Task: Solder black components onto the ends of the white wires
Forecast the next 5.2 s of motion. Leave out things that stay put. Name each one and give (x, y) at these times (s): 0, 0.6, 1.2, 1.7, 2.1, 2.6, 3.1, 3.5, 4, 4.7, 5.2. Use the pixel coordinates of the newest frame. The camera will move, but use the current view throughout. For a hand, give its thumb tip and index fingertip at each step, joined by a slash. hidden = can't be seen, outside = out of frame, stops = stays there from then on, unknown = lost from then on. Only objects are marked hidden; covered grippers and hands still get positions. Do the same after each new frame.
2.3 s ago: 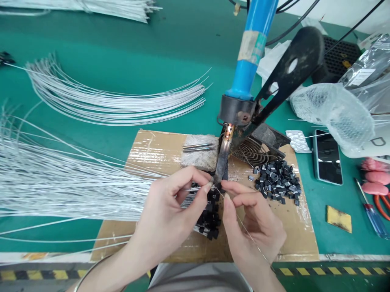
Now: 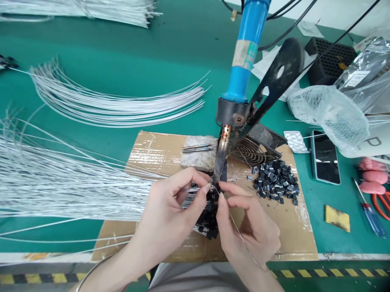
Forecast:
thin solder wire: (240, 235) (240, 235) (240, 233) (239, 232) (240, 233) (240, 233) (240, 234) (247, 222) (282, 231) (310, 226) (308, 231)
white wires with black component: (116, 192) (115, 193) (117, 192) (117, 191) (114, 192) (114, 193) (114, 194) (110, 196) (101, 198) hidden hidden
few white wires: hidden hidden hidden hidden hidden hidden hidden hidden hidden (117, 120) (105, 126)
left hand: (205, 186)/(209, 195) (205, 187)/(209, 196) (205, 186)/(209, 195) (207, 185)/(210, 195) (206, 185)/(210, 194) (205, 187)/(209, 196) (204, 186)/(209, 195) (187, 198)/(197, 206) (182, 210)/(193, 207) (179, 116)/(176, 113) (169, 114)/(165, 118)
right hand: (222, 198)/(222, 207) (222, 198)/(221, 206) (222, 197)/(221, 204) (222, 197)/(221, 205) (222, 196)/(221, 205) (222, 195)/(221, 202) (222, 198)/(221, 206) (254, 194)/(251, 194) (266, 197)/(253, 194) (319, 204)/(291, 201) (305, 198)/(281, 201)

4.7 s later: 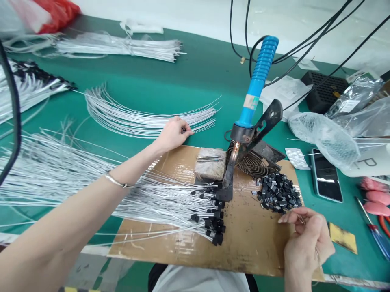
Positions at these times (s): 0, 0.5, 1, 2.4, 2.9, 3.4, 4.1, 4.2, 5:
thin solder wire: (311, 238) (309, 243) (310, 243) (253, 245) (243, 247) (250, 234) (248, 226) (248, 225) (252, 226)
few white wires: (145, 132) (139, 137) (116, 147) (129, 203) (131, 203) (142, 199) stops
left hand: (194, 131)/(191, 128) (187, 129)/(184, 132) (169, 146)/(164, 150) (190, 208)/(180, 221) (213, 211)/(209, 227) (216, 206)/(210, 220) (218, 208)/(211, 221) (218, 209)/(211, 221) (213, 206)/(212, 219)
right hand: (318, 215)/(293, 213) (305, 209)/(283, 213) (310, 215)/(285, 212) (220, 212)/(222, 232) (224, 211)/(221, 226) (226, 207)/(217, 209) (223, 209)/(220, 212) (223, 209)/(220, 213) (225, 206)/(221, 212)

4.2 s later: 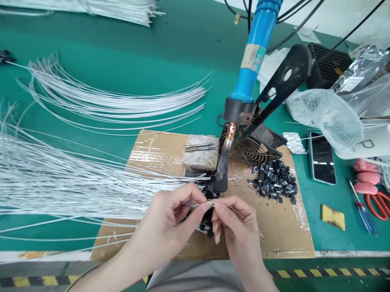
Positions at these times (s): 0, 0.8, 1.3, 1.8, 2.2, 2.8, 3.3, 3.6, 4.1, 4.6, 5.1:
thin solder wire: (246, 221) (250, 222) (250, 224) (247, 222) (247, 222) (248, 222) (248, 222) (276, 228) (274, 229) (276, 223) (250, 219)
small black component: hidden hidden hidden hidden hidden hidden hidden hidden (252, 187) (242, 198) (216, 201)
left hand: (212, 204)/(204, 217) (206, 201)/(205, 213) (205, 201)/(206, 213) (204, 201)/(206, 211) (205, 201)/(209, 213) (206, 201)/(208, 214) (206, 201)/(209, 212) (205, 199)/(208, 204) (204, 200)/(207, 206) (207, 200)/(209, 208) (209, 202)/(212, 213)
right hand: (217, 205)/(214, 209) (219, 202)/(214, 207) (222, 202)/(215, 204) (218, 203)/(214, 204) (219, 203)/(215, 203) (220, 203)/(216, 207) (221, 202)/(214, 205) (250, 182)/(247, 180) (252, 185)/(252, 189) (241, 195)/(242, 195) (219, 197)/(218, 201)

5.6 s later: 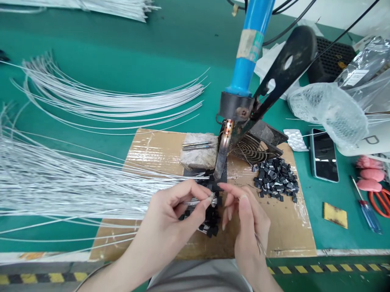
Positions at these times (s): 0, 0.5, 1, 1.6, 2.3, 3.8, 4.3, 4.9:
thin solder wire: (257, 237) (251, 227) (249, 223) (248, 222) (247, 224) (247, 225) (245, 226) (245, 228)
few white wires: (115, 201) (118, 193) (119, 189) (117, 189) (114, 191) stops
small black component: (214, 200) (214, 188) (214, 182) (213, 183) stops
left hand: (208, 200)/(210, 210) (210, 186)/(210, 196) (209, 178)/(211, 187) (208, 180)/(211, 189) (208, 180)/(210, 190) (207, 183)/(211, 191) stops
right hand: (239, 195)/(221, 187) (234, 198)/(233, 209) (228, 195)/(231, 205) (228, 195)/(229, 205) (228, 194)/(228, 205) (226, 195)/(227, 206) (224, 196)/(225, 205) (224, 196)/(224, 206)

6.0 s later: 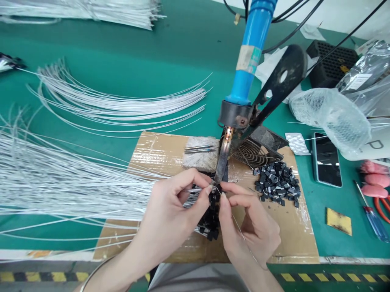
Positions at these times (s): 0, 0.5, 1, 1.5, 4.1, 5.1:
thin solder wire: (241, 234) (241, 234) (241, 234) (241, 235) hidden (314, 235)
left hand: (208, 188)/(211, 196) (208, 187)/(211, 197) (208, 188)/(211, 198) (207, 189)/(208, 197) (165, 170)/(169, 170) (170, 112)/(163, 116)

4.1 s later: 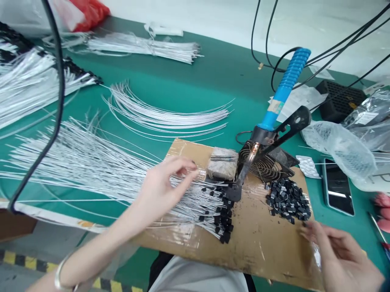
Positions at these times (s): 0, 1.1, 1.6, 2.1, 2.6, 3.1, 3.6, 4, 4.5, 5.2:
thin solder wire: hidden (322, 253) (332, 266) (259, 263) (264, 251) (275, 249) (262, 247) (262, 244) (274, 240) (262, 231)
few white wires: hidden (158, 131) (157, 138) (155, 168) (159, 164) (163, 172) (158, 180) (163, 185) (167, 185) (168, 187)
left hand: (197, 170)/(198, 171) (205, 127)/(198, 129) (205, 143)/(202, 150) (199, 214)/(182, 238) (197, 224)/(187, 251) unknown

